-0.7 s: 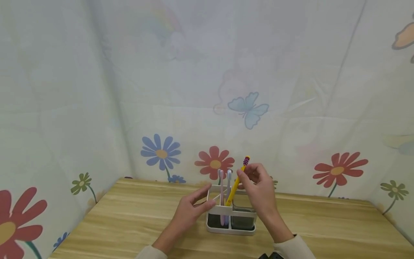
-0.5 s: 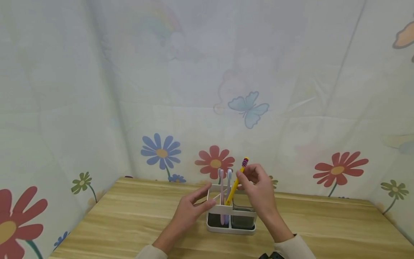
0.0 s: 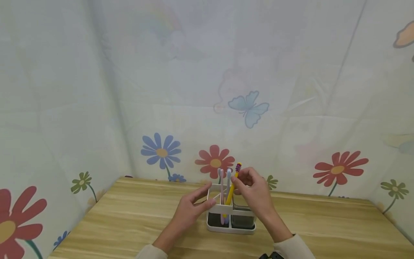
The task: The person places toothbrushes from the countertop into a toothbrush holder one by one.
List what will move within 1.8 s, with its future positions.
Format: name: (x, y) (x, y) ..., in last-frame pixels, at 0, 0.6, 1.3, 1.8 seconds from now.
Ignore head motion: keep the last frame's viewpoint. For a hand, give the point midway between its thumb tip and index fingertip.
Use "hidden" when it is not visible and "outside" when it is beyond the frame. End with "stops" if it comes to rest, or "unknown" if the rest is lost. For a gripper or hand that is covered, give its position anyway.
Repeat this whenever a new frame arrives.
right hand: (229, 176) (226, 184) stops

